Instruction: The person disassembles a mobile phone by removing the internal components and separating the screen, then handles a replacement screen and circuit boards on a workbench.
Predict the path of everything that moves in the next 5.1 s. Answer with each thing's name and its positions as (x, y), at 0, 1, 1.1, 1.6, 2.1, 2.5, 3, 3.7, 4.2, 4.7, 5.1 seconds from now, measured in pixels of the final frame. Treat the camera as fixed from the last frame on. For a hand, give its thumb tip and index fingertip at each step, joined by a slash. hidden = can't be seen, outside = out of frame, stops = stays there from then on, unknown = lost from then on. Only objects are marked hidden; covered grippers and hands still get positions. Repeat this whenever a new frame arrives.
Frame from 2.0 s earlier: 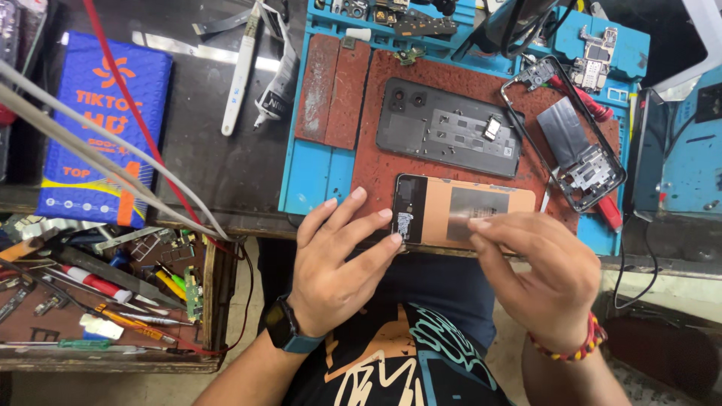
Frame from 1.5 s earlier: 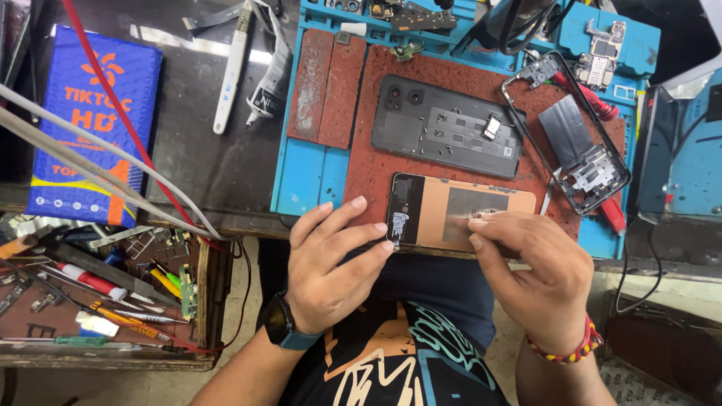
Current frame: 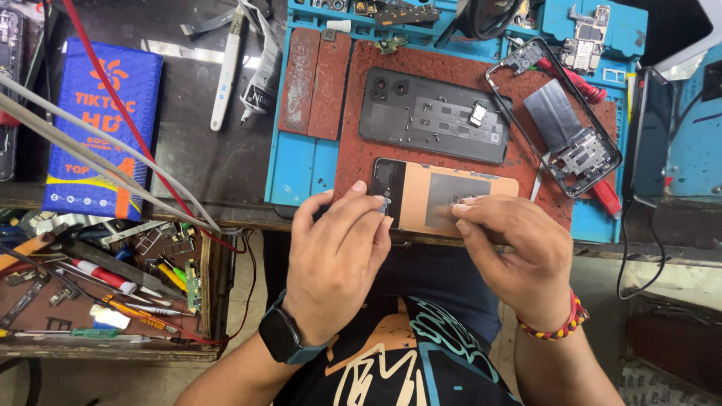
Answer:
left hand: (386, 220)/(381, 212) (381, 223)/(379, 211) (380, 217)/(378, 208) (387, 224)/(381, 202) (385, 216)/(381, 205) (390, 218)/(382, 199) (391, 212)/(381, 203) (403, 220)/(384, 199) (400, 208)/(388, 194) (395, 200)/(385, 197) (393, 198)/(384, 195)
right hand: (465, 220)/(465, 207) (464, 224)/(464, 212) (466, 224)/(464, 212) (467, 224)/(465, 212) (466, 224)/(465, 212) (466, 224)/(465, 212) (466, 224)/(465, 212) (481, 227)/(482, 215) (509, 220)/(524, 186) (511, 226)/(529, 185) (511, 227)/(531, 190)

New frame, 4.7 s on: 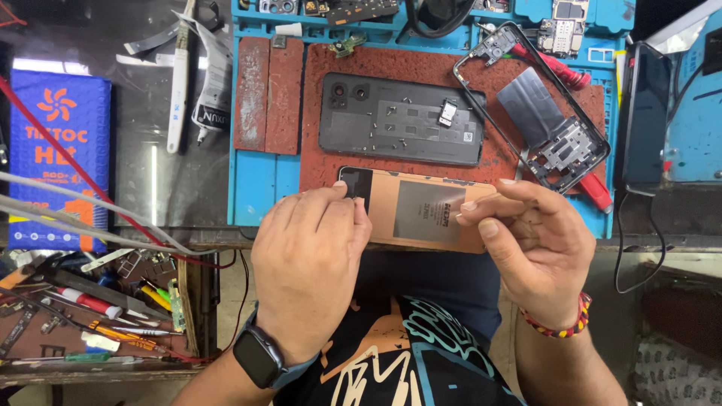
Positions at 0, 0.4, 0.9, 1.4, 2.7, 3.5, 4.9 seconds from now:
black phone middle frame: (531, 107) (531, 107) (531, 107) (531, 107) (531, 107) (531, 107) (568, 106)
small silver phone component: (447, 114) (447, 114) (447, 114) (447, 114) (447, 114) hidden (629, 84)
left hand: (359, 210)/(347, 208) (357, 207)/(346, 206) (365, 219)/(348, 196) (354, 223)/(348, 205) (349, 223)/(346, 205) (349, 226)/(346, 205) (352, 231)/(351, 206)
right hand: (490, 225)/(506, 181) (489, 228)/(506, 187) (482, 220)/(490, 188) (487, 218)/(486, 194) (491, 121)/(500, 83) (465, 127)/(476, 107) (540, 184)/(649, 82)

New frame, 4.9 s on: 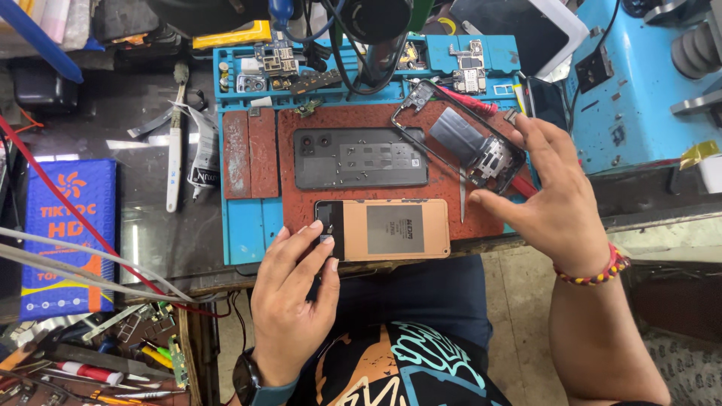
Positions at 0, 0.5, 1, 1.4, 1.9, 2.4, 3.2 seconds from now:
black phone middle frame: (459, 136) (446, 142) (439, 153) (417, 220) (377, 281) (390, 268) (379, 233)
small silver phone component: (511, 116) (505, 107) (491, 119) (460, 167) (422, 227) (428, 219) hidden
left hand: (332, 260)/(328, 239) (329, 261)/(325, 239) (330, 264)/(325, 242) (339, 270)/(289, 237) (317, 295)/(297, 278) (314, 289)/(303, 269) (338, 285)/(326, 259)
right hand: (475, 198)/(519, 113) (476, 192)/(517, 101) (474, 211)/(504, 114) (471, 276)/(483, 174) (446, 325)/(424, 226) (460, 316)/(438, 219) (435, 278)/(425, 208)

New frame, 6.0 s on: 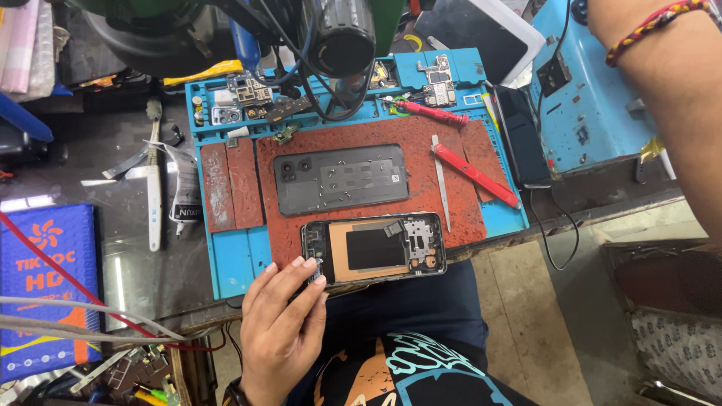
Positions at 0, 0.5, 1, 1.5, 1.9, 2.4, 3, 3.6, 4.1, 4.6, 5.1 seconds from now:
black phone middle frame: (373, 248) (370, 251) (371, 251) (371, 252) (369, 253) (368, 253) (366, 255) (363, 255) (357, 257) (349, 261) (354, 256)
copper-backed phone screen: (367, 250) (363, 254) (363, 255) (364, 256) (362, 257) (361, 257) (358, 260) (355, 260) (350, 263) (341, 267) (350, 258)
phone motherboard with silver shields: (438, 81) (438, 81) (438, 81) (436, 76) (442, 70) (459, 83) (289, 187) (247, 91) (238, 99) stops
small red screwdriver: (432, 113) (432, 113) (429, 121) (426, 107) (446, 106) stops
left hand: (322, 296)/(321, 281) (320, 297)/(319, 282) (319, 297)/(318, 282) (319, 297)/(318, 282) (318, 298)/(316, 283) (315, 300)/(316, 284) (312, 300)/(312, 285) (312, 303)/(309, 287) (310, 303)/(308, 287) (311, 311)/(306, 290) (324, 302)/(308, 275)
right hand: (561, 29)/(573, 18) (447, 101)/(454, 84) (446, 133)/(444, 116) (420, 99)/(452, 62) (450, 78)/(451, 67) (480, 88)/(483, 82) (304, 188)/(296, 178) (255, 138)/(244, 99) (304, 206)/(295, 201) (482, 238)/(472, 225) (541, 234)/(544, 221)

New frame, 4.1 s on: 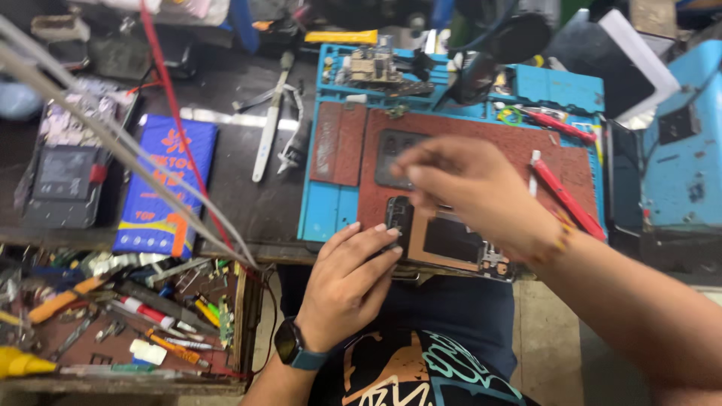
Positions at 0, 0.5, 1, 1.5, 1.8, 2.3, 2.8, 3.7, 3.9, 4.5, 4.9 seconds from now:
black phone middle frame: (449, 238) (440, 239) (432, 241) (436, 240) (433, 241) (433, 240) (432, 241) (443, 240) stops
copper-backed phone screen: (442, 240) (433, 242) (426, 242) (429, 240) (427, 241) (426, 240) (426, 241) (436, 240) stops
left hand: (390, 266)/(396, 250) (389, 274)/(394, 252) (395, 273)/(389, 243) (396, 267)/(395, 240) (393, 270)/(393, 241) (394, 267)/(394, 241) (392, 269)/(393, 240) (400, 266)/(401, 239) stops
right hand: (416, 176)/(403, 170) (573, 260)/(567, 245) (625, 280)/(632, 269) (690, 247)/(705, 238) outside outside outside (706, 152)/outside (694, 114)/outside (692, 101)/outside (680, 152)/outside

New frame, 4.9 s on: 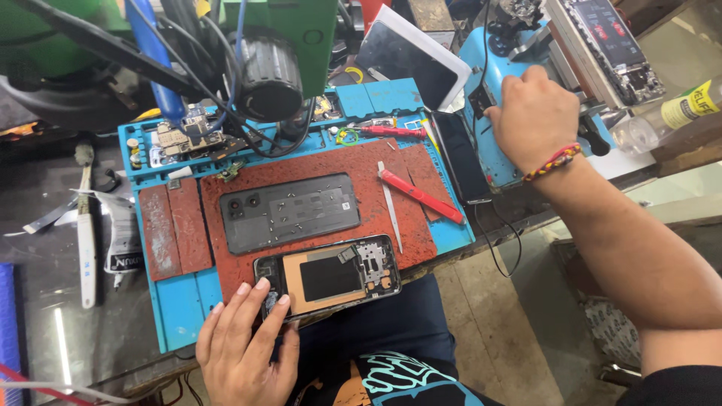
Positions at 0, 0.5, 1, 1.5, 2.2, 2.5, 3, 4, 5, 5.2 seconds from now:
black phone middle frame: (327, 277) (328, 278) (326, 279) (317, 283) (314, 281) stops
copper-backed phone screen: (320, 281) (322, 281) (320, 283) (311, 287) (308, 286) stops
left hand: (291, 325)/(284, 297) (290, 326)/(284, 299) (287, 325)/(282, 298) (279, 331)/(273, 305) stops
right hand: (487, 116)/(511, 101) (503, 114)/(521, 106) (511, 111)/(516, 110) (333, 196)/(337, 185) (292, 233)/(290, 223) (288, 232)/(274, 229) (283, 237)/(272, 231) (269, 205)/(258, 198) (266, 212)/(258, 207) (262, 223)/(239, 211)

